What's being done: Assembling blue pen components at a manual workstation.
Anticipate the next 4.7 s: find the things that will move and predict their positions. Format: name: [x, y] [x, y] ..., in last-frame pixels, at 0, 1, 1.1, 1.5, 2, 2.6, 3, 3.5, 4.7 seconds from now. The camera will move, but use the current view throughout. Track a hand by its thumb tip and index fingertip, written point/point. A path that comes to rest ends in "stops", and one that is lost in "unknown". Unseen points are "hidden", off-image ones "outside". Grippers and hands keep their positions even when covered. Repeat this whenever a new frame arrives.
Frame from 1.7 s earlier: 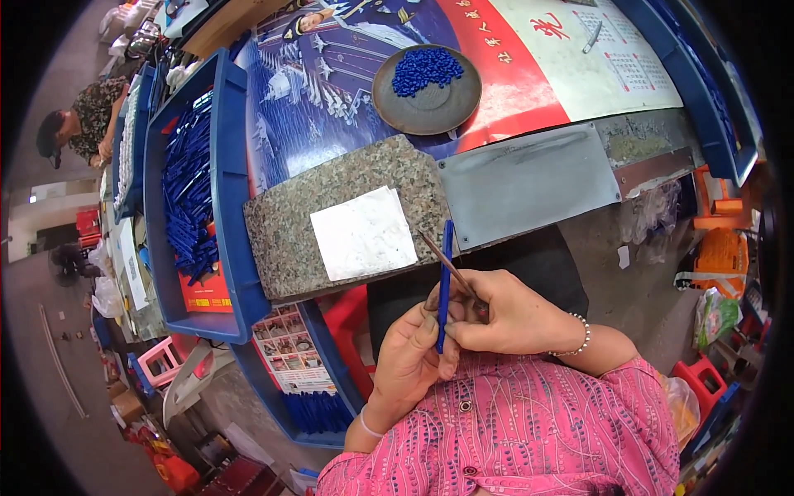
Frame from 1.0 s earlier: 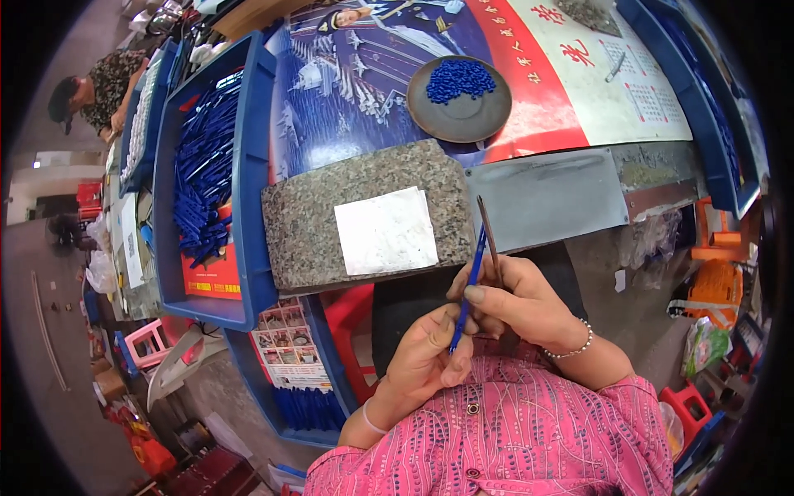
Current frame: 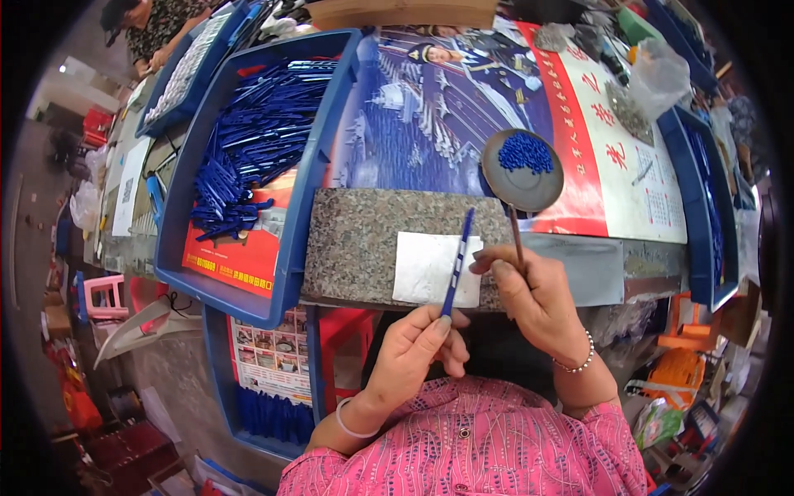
thin metal hand file: [519, 248] [541, 354] [559, 406] [577, 406] [551, 331] [530, 284] [542, 290] [588, 301] [570, 299]
slim blue plastic piece: [458, 265] [462, 268] [463, 267] [467, 266] [467, 286] [494, 336] [507, 336] [537, 339] [521, 342]
left hand: [441, 320]/[461, 325] [453, 323]/[465, 332] [453, 323]/[464, 336] [454, 323]/[465, 331] [449, 343]/[463, 356] [468, 360]/[484, 366] [480, 358]/[495, 367] [495, 368]/[489, 356] [489, 354]/[498, 369]
right hand: [497, 271]/[484, 267] [466, 326]/[467, 314] [455, 317]/[454, 310] [455, 313]/[455, 308] [542, 288]/[523, 265] [499, 325]/[490, 329] [517, 325]/[503, 329] [549, 330]/[541, 329] [530, 331]/[528, 326]

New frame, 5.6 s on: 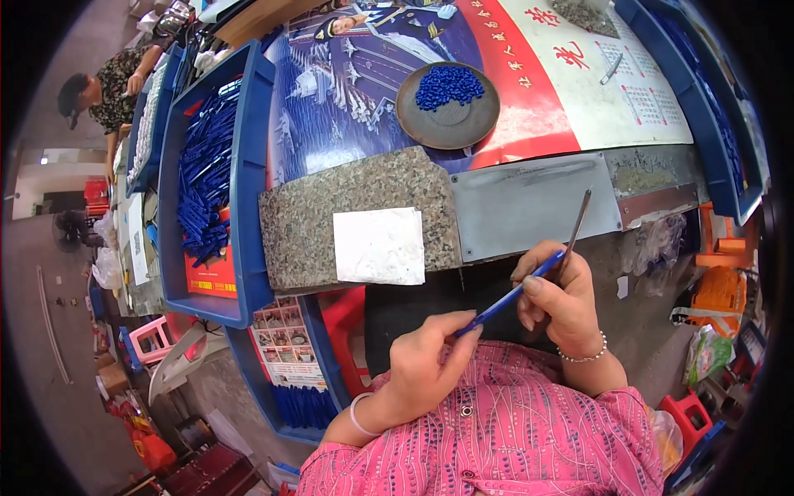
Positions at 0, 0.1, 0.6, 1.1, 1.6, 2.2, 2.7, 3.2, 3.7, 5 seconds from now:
thin metal hand file: [573, 236] [577, 237] [566, 231] [539, 214] [449, 201] [402, 264] [373, 300] [386, 321] [404, 318] [403, 329]
slim blue plastic piece: [511, 295] [520, 293] [514, 289] [482, 283] [415, 285] [378, 331] [318, 358] [292, 368] [278, 373] hidden
left hand: [473, 333]/[467, 310] [477, 327]/[471, 314] [477, 330]/[470, 322] [446, 328]/[434, 322] [393, 315]/[413, 326] [374, 348]/[393, 348] [276, 410]/[275, 408] [292, 413]/[286, 411] [281, 392]/[274, 386] [298, 403]/[293, 397]
right hand: [527, 281]/[522, 276] [535, 279]/[530, 273] [529, 272]/[523, 270] [499, 258]/[493, 256] [407, 265]/[410, 259] [367, 316]/[369, 308] [365, 335]/[369, 328] [379, 353]/[384, 345] [398, 350]/[400, 343] [404, 355]/[401, 348]

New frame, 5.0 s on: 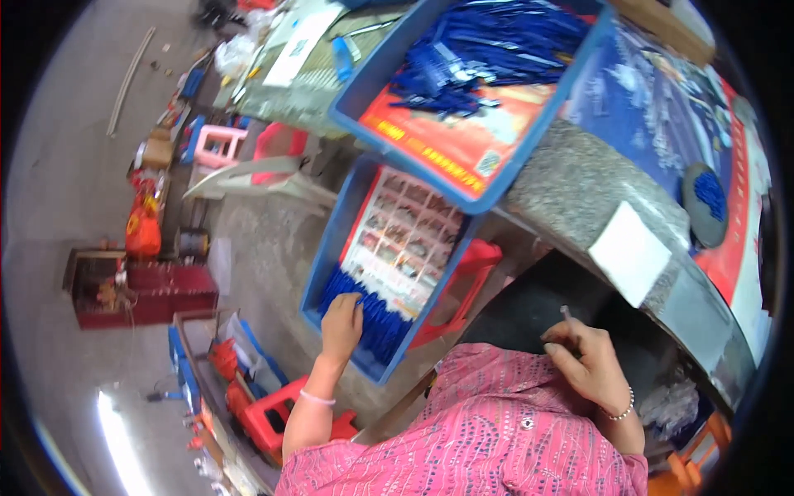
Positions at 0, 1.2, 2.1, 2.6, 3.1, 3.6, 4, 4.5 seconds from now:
thin metal hand file: [571, 325] [715, 286] stops
left hand: [361, 306]/[361, 298] [533, 229]/[544, 197] [405, 96]/[444, 60] [410, 94]/[447, 59] [424, 96]/[448, 75] [418, 97]/[443, 70] [419, 100]/[437, 73] [419, 108]/[432, 84]
right hand: [554, 347]/[554, 339] [683, 286]/[681, 283] [678, 293]/[676, 291] [679, 293]/[677, 292] [679, 293]/[677, 293] [682, 293]/[680, 291] stops

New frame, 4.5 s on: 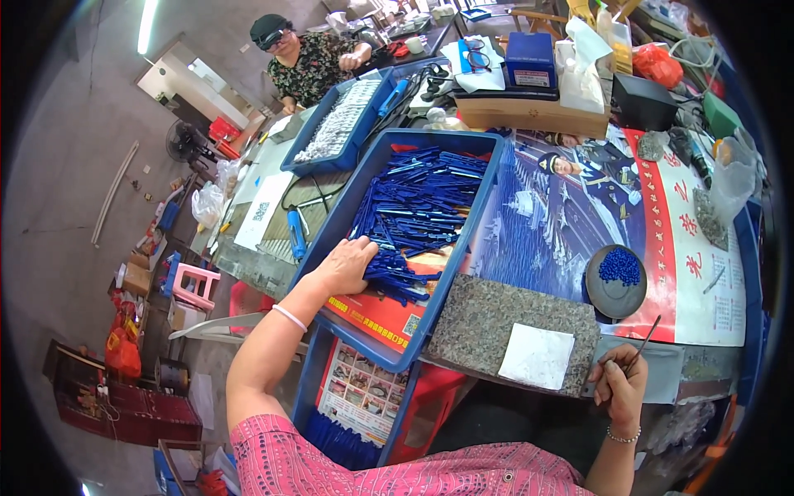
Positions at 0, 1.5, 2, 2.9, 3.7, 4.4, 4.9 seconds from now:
thin metal hand file: [643, 345] [628, 346] [615, 354] [617, 349] [621, 350] [634, 351] [640, 345]
bunch of blue plastic pieces: [385, 264] [560, 205] [581, 211] [582, 219] [574, 225] stops
bunch of blue plastic pieces: hidden [479, 302] [479, 302] [479, 302] [479, 302] [389, 281] [388, 287]
left hand: [364, 277]/[371, 256] [528, 214]/[533, 194] [555, 219]/[556, 206] [549, 227]/[556, 198] [553, 250]/[559, 199] [368, 290]/[368, 254] [383, 306]/[378, 265]
right hand: [610, 361]/[607, 361] [597, 367]/[595, 364] [591, 373]/[585, 369] [592, 372]/[584, 370] [593, 372]/[587, 370] [600, 368]/[598, 366] [608, 361]/[605, 360]

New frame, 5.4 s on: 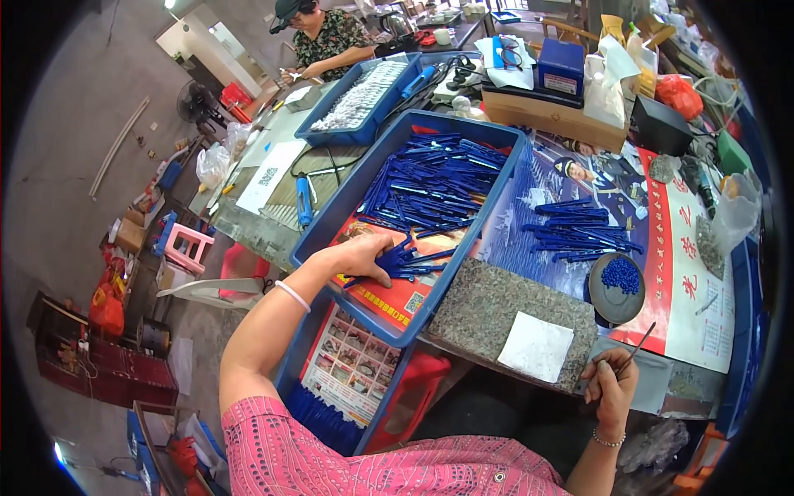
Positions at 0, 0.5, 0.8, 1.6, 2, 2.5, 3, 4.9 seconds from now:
bunch of blue plastic pieces: [399, 262] [405, 262] [407, 262] [406, 252] [417, 179] [596, 202] [595, 212] [592, 214]
a few blue plastic pieces: hidden hidden hidden hidden [428, 249] hidden hidden [536, 186]
left hand: [386, 287]/[385, 254] [388, 284]/[388, 253] [394, 281]/[388, 258] [384, 265]/[390, 247] [405, 200]/[408, 173] [572, 194]/[586, 176] [578, 214]/[583, 199] [498, 190]/[505, 181]
right hand: [603, 362]/[601, 359] [603, 361]/[601, 358] [604, 360]/[601, 358] [604, 359]/[601, 357] [600, 363]/[598, 360] [588, 367]/[585, 364] stops

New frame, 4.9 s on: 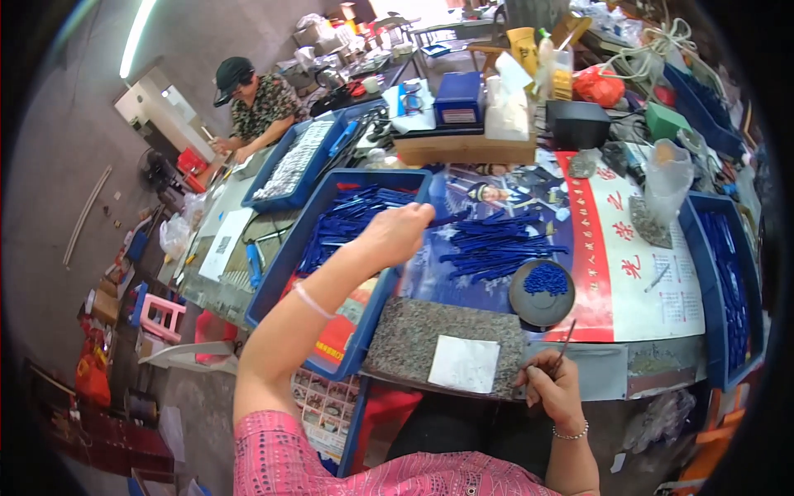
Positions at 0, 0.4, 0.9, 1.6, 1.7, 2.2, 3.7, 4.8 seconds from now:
thin metal hand file: [563, 348] [560, 354] [559, 353] [601, 372] [609, 380] [600, 384] [601, 394] [566, 383]
a few blue plastic pieces: [444, 219] [514, 222] [506, 223] stops
slim blue plastic piece: hidden hidden hidden [541, 394] [533, 388] [522, 392] [523, 387] [412, 384]
left hand: [413, 230]/[419, 220] [487, 233]/[493, 227] [496, 226]/[496, 222] [511, 397]/[526, 383] [499, 430]/[512, 414] outside outside [420, 393]/[433, 389]
right hand: [535, 368]/[532, 368] [530, 373]/[526, 372] [530, 374]/[525, 372] [560, 391]/[560, 385] [569, 390]/[568, 392] [562, 397]/[559, 398] [552, 405]/[552, 401] [530, 391]/[528, 388]

